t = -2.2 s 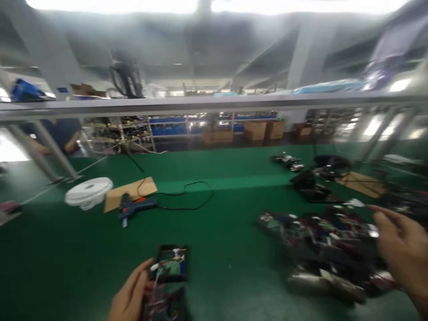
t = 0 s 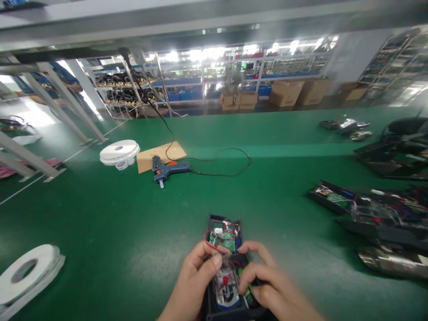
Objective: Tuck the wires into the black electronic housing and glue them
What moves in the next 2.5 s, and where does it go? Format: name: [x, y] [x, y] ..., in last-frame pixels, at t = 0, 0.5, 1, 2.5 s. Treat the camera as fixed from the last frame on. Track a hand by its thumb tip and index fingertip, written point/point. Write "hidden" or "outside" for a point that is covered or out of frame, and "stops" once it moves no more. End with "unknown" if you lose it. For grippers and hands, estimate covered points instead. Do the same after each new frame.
black electronic housing with wires and circuit board: [226, 270] [223, 262] [214, 244] [217, 253]
left hand: [221, 255]/[223, 259] [231, 267]/[234, 255] [195, 230]/[218, 230] [209, 260]/[219, 223]

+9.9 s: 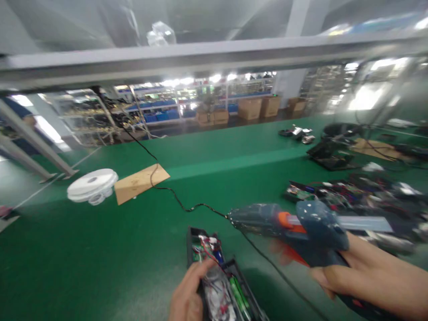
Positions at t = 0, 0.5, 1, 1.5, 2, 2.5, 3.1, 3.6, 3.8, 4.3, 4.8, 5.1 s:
black electronic housing with wires and circuit board: [219, 285] [217, 289] [214, 293] [211, 297] [217, 300] [216, 298] [218, 297] [218, 297] [221, 297] [229, 303] [233, 305] [230, 302]

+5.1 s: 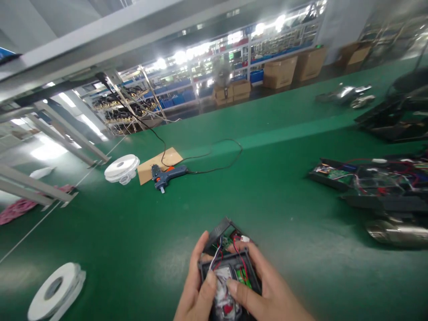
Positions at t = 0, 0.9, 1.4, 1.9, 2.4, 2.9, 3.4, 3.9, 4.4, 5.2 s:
black electronic housing with wires and circuit board: [228, 275] [225, 278] [225, 281] [229, 287] [228, 286] [233, 281] [243, 276] [239, 267] [240, 269] [244, 271]
left hand: [209, 269]/[204, 235] [209, 278]/[199, 243] [213, 275]/[193, 240] [212, 278]/[197, 241] [212, 278]/[195, 243] [215, 273]/[199, 242] [230, 268]/[211, 232] [211, 260]/[211, 233] [228, 264]/[214, 231] [230, 264]/[215, 232]
right hand: [229, 280]/[228, 250] [230, 273]/[232, 261] [225, 274]/[230, 259] [228, 257]/[229, 261] [221, 270]/[230, 259] [232, 266]/[231, 250] [237, 279]/[239, 230] [238, 275]/[242, 228] [237, 274]/[242, 230] [241, 281]/[244, 232]

